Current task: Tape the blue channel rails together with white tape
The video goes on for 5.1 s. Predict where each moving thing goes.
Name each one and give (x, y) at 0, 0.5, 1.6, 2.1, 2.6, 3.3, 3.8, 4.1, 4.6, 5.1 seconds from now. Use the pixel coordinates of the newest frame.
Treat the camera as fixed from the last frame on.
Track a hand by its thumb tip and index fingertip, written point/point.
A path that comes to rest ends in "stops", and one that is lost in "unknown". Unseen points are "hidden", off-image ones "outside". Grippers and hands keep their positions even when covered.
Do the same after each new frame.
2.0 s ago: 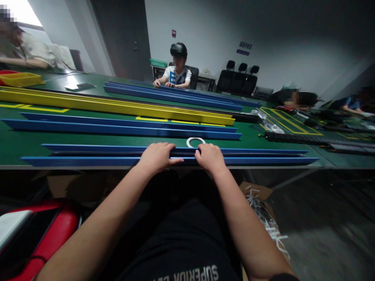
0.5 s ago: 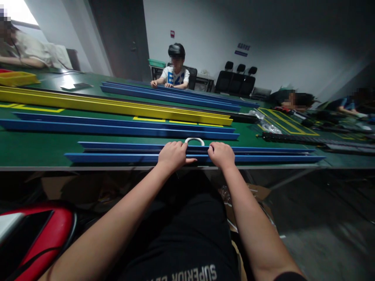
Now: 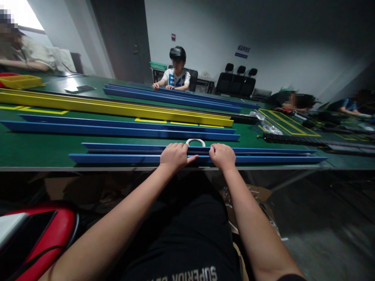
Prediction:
left hand: (198, 156)/(187, 150) (198, 156)/(186, 150) (197, 157)/(186, 149) (196, 157)/(186, 149) (197, 159)/(187, 148) (197, 162)/(190, 147) (196, 164)/(190, 148) (191, 166)/(190, 149) (177, 167)/(180, 152) (178, 169)/(182, 152)
right hand: (212, 148)/(212, 150) (212, 148)/(212, 149) (212, 148)/(212, 149) (212, 149)/(211, 149) (213, 150)/(212, 148) (214, 152)/(214, 148) (211, 147)/(215, 151) (212, 147)/(215, 152) (223, 150)/(221, 152) (226, 164)/(222, 165)

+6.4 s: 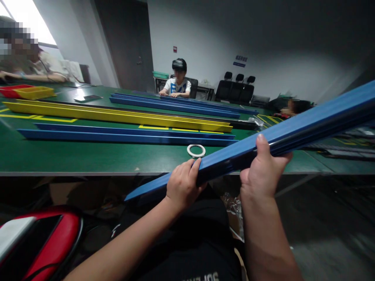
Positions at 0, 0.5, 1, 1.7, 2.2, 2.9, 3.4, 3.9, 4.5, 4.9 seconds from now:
long blue channel rail: (226, 160) (231, 142) (236, 119) (190, 129) (172, 147) (165, 161) (161, 163) stops
left hand: (204, 179)/(201, 159) (215, 171)/(204, 149) (230, 176)/(214, 149) (202, 199)/(216, 184) (159, 151)/(166, 132) (163, 169)/(165, 153) (169, 174)/(169, 157) (173, 172)/(170, 156) (175, 168)/(168, 156) (176, 169)/(166, 158)
right hand: (264, 137)/(282, 138) (276, 97)/(341, 80) (269, 31)/outside (196, 147)/(204, 115) (200, 171)/(198, 147) (204, 173)/(200, 154) (203, 173)/(201, 156) (200, 171)/(200, 156) (204, 157)/(207, 161) (205, 157)/(207, 161)

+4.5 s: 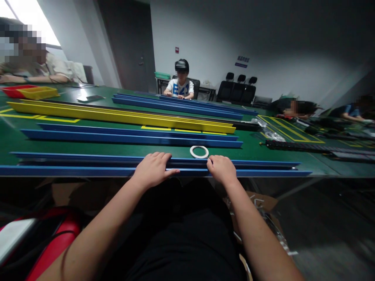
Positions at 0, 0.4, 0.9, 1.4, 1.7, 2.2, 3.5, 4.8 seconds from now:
long blue channel rail: (162, 166) (162, 165) (163, 165) (162, 166) (163, 165) (164, 165) (191, 164) (228, 166)
left hand: (179, 170)/(172, 157) (180, 171)/(169, 160) (180, 171)/(170, 160) (180, 172)/(170, 159) (180, 171)/(170, 159) (180, 170)/(170, 160) (163, 158)/(159, 155) (171, 156)/(167, 154)
right hand: (208, 159)/(211, 163) (209, 159)/(211, 163) (209, 159)/(211, 163) (209, 159)/(212, 163) (209, 159)/(211, 163) (208, 160)/(211, 163) (198, 158)/(203, 159) (223, 157)/(225, 159)

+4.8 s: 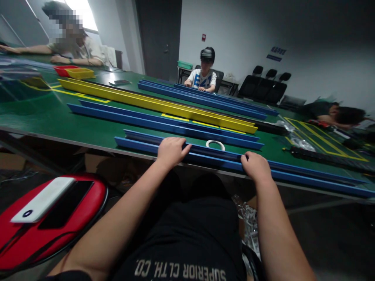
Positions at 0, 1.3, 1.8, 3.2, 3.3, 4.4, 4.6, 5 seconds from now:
long blue channel rail: (249, 166) (275, 174) (278, 173) (290, 174) (290, 175) (289, 172) (288, 171) (287, 170)
white tape roll: (215, 146) (215, 146) (215, 146) (221, 147) (221, 146) (213, 141) (210, 141) (208, 143)
left hand: (191, 146)/(187, 144) (204, 151)/(198, 150) (185, 144)/(175, 147) (202, 149)/(193, 151) (202, 149)/(193, 150) (202, 145)/(194, 147) (202, 145)/(194, 147) (202, 146)/(198, 145)
right hand: (243, 156)/(244, 159) (255, 159)/(254, 161) (234, 156)/(234, 157) (231, 151)/(226, 152) (232, 150)/(227, 149) (220, 147)/(219, 140) (216, 141)/(213, 139) (214, 143)/(213, 143)

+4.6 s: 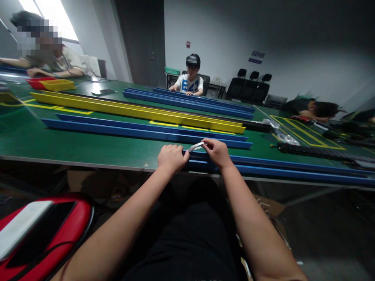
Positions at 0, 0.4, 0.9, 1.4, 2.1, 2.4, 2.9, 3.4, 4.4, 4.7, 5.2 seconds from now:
white tape roll: (198, 146) (196, 149) (194, 149) (198, 150) (205, 154) hidden hidden hidden hidden hidden hidden
left hand: (189, 151)/(182, 153) (189, 152)/(186, 151) (187, 149)/(184, 151) (183, 146)/(181, 148) (168, 147)/(166, 150) (164, 153)/(161, 156) (163, 155)/(159, 157) (161, 156)/(159, 157) (162, 156)/(159, 156) (162, 155)/(160, 154) (161, 155)/(163, 155)
right hand: (202, 146)/(200, 144) (201, 148)/(200, 148) (201, 149)/(198, 148) (200, 151)/(196, 148) (201, 151)/(193, 150) (194, 159)/(191, 157) (190, 159)/(191, 160) stops

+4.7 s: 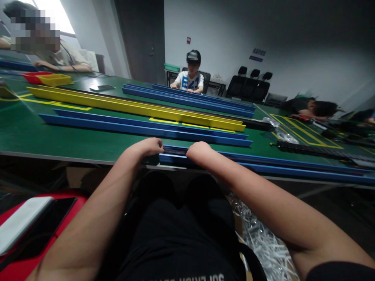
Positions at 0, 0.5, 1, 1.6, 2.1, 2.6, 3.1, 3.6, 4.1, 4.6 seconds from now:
white tape roll: hidden hidden hidden hidden hidden hidden hidden hidden (209, 154) (223, 156)
left hand: (162, 152)/(160, 151) (161, 152)/(163, 151) (164, 151)/(163, 150) (177, 154)/(177, 151) (179, 153)/(178, 150) (181, 153)/(178, 150) (182, 153)/(178, 149) (190, 154)/(187, 151) (197, 155)/(194, 152) (196, 154)/(194, 152)
right hand: (193, 156)/(191, 159) (193, 156)/(191, 158) (193, 156)/(191, 159) (192, 155)/(191, 158) (195, 156)/(191, 155) (207, 156)/(201, 156) (208, 158)/(205, 159) (207, 159)/(207, 161) (216, 156)/(209, 152) (228, 153)/(227, 154)

